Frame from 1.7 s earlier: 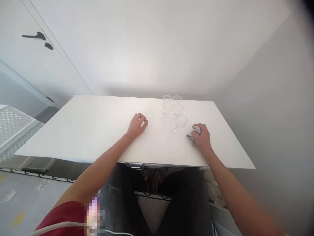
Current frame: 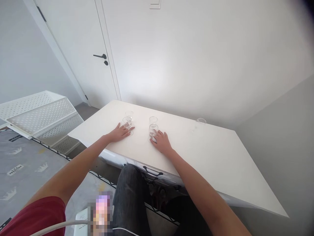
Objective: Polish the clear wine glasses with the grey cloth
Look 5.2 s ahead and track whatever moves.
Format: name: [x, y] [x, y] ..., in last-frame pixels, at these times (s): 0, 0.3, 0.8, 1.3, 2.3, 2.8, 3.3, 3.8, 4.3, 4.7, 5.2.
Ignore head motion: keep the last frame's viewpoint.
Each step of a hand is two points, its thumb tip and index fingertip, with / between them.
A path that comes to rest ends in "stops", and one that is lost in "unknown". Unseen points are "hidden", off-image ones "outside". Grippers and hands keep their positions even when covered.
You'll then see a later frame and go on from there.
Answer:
grey cloth: [154, 139] [140, 135] [139, 134] [180, 146] [166, 139] [147, 136] [176, 136] [189, 128] [191, 131] [188, 130] [188, 128]
clear wine glass: [154, 131] [138, 127] [137, 126] [136, 126] [136, 126] [136, 126] [136, 126] [136, 126] [136, 126] [149, 140] [169, 121]
clear wine glass: [200, 125] [200, 125] [200, 125] [200, 125] [171, 126] [149, 122] stops
clear wine glass: [153, 121] [139, 118] stops
left hand: [130, 133]/[135, 127] [129, 133]/[134, 127] [129, 133]/[133, 127] [126, 134]/[129, 131] [124, 133]/[126, 131] [121, 137]/[118, 139] [120, 141]/[118, 143] [129, 139]/[126, 140] [132, 123]/[135, 124] [151, 140]/[149, 137] [176, 116]/[176, 117]
right hand: [151, 139]/[151, 138] [138, 135]/[139, 134] [136, 135]/[138, 129] [179, 148]/[179, 143] [166, 142]/[165, 135] [147, 138]/[146, 132] [182, 131]/[179, 132] [195, 125]/[192, 122] [195, 128]/[195, 126] [191, 129]/[192, 127] [190, 128]/[190, 126]

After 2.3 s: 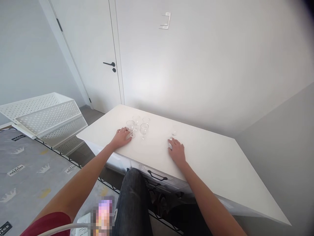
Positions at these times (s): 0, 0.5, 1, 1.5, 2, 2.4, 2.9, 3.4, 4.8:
grey cloth: [170, 144] [152, 140] [180, 141] [192, 134] [194, 137] [191, 136] [191, 134] [187, 133] [191, 134]
clear wine glass: [144, 130] [144, 130] [144, 130] [144, 130] [144, 130] [155, 144] [173, 127] [183, 127] [185, 128]
clear wine glass: [175, 131] [155, 126] stops
left hand: [130, 137]/[131, 134] [126, 141]/[124, 142] [126, 144]/[124, 146] [137, 142]/[134, 143] [140, 127]/[142, 128] [158, 143]/[156, 141] [180, 122]/[180, 123] [189, 126]/[188, 127] [191, 129]/[188, 126]
right hand: [170, 147]/[168, 140] [152, 142]/[150, 136] [186, 136]/[182, 137] [198, 132]/[195, 128] [197, 134]/[198, 133] [194, 135]/[195, 134] [193, 134]/[193, 132] [186, 138]/[191, 124] [190, 132]/[192, 124]

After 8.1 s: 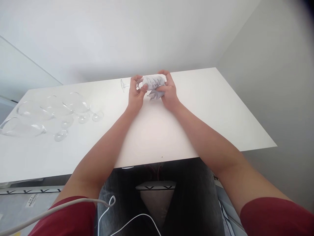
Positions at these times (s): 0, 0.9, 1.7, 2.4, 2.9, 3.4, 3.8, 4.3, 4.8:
grey cloth: [155, 85] [157, 84] [163, 80] [158, 83] [155, 75] [161, 85] [158, 86] [155, 82] [161, 80]
clear wine glass: [143, 83] [148, 83] [158, 86] [156, 90] [150, 82] [156, 90] [156, 90] [155, 88] [157, 87]
left hand: [145, 84]/[142, 78] [151, 87]/[150, 77] [158, 92]/[158, 94] [160, 96]/[160, 95] [154, 92]/[152, 89] [159, 94]/[159, 94] [158, 102]/[156, 104] [157, 98]/[157, 97] [162, 95]/[155, 103]
right hand: [153, 84]/[156, 72] [155, 81]/[158, 72] [174, 70]/[169, 69] [167, 70]/[163, 81] [152, 84]/[150, 73] [164, 72]/[158, 75] [158, 81]/[161, 80] [152, 82]/[158, 72] [158, 80]/[159, 80]

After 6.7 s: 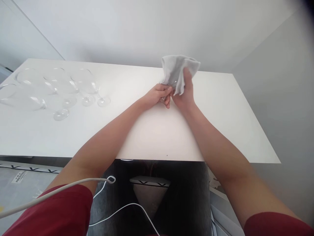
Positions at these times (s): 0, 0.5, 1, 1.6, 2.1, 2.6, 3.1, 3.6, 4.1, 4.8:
grey cloth: [180, 70] [174, 72] [163, 82] [157, 88] [156, 91] [155, 88] [164, 85] [171, 81] [176, 79] [177, 80]
clear wine glass: [174, 80] [170, 80] [161, 86] [154, 78] [154, 74] [153, 73] [151, 70] [155, 74] [155, 79] [154, 74]
left hand: [176, 87]/[169, 98] [175, 81]/[169, 96] [154, 62]/[160, 77] [153, 63]/[160, 71] [144, 57]/[159, 71] [139, 57]/[154, 68] [144, 58]/[151, 56] [149, 65]/[149, 64] [160, 81]/[155, 73] [150, 66]/[145, 62]
right hand: [184, 66]/[172, 79] [176, 71]/[170, 87] [167, 74]/[162, 83] [155, 84]/[155, 89] [157, 82]/[154, 90] [158, 79]/[158, 84] [164, 73]/[159, 80] [169, 72]/[167, 76] [174, 71]/[170, 78] [180, 73]/[177, 73]

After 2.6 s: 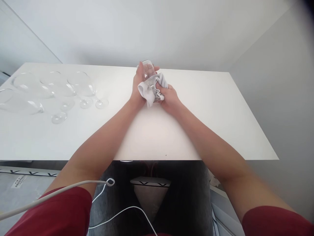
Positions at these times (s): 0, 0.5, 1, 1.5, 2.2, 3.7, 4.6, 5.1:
grey cloth: [153, 89] [161, 86] [169, 82] [172, 79] [174, 80] [159, 98] [163, 98] [161, 96]
clear wine glass: [150, 74] [148, 71] [152, 75] [152, 80] [151, 75] [163, 74] [172, 73] [171, 72]
left hand: [136, 59]/[151, 69] [141, 59]/[148, 57] [145, 66]/[146, 66] [157, 81]/[151, 74] [147, 67]/[141, 63] [146, 64]/[150, 65] [141, 68]/[136, 83] [141, 68]/[136, 83]
right hand: [155, 80]/[155, 85] [161, 74]/[156, 80] [165, 73]/[164, 77] [171, 71]/[167, 79] [176, 73]/[174, 73] [162, 104]/[157, 99] [165, 103]/[163, 93] [165, 100]/[162, 96]

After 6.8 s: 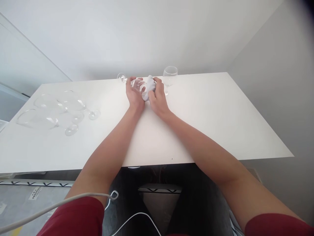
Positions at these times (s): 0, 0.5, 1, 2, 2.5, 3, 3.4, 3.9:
grey cloth: [149, 87] [141, 86] [141, 87] [148, 86] [148, 85] [144, 88] [144, 91] [146, 86]
clear wine glass: [135, 84] [130, 83] [135, 79] [141, 77] [144, 76] [137, 77] [140, 84] [142, 75]
left hand: [127, 76]/[133, 80] [125, 78]/[133, 80] [132, 71]/[140, 78] unknown
right hand: [153, 91]/[151, 80] [145, 95]/[139, 87] [145, 101]/[138, 84] [148, 97]/[144, 80] [149, 98]/[146, 79] [149, 96]/[143, 81] [145, 100]/[139, 86] [148, 98]/[143, 82]

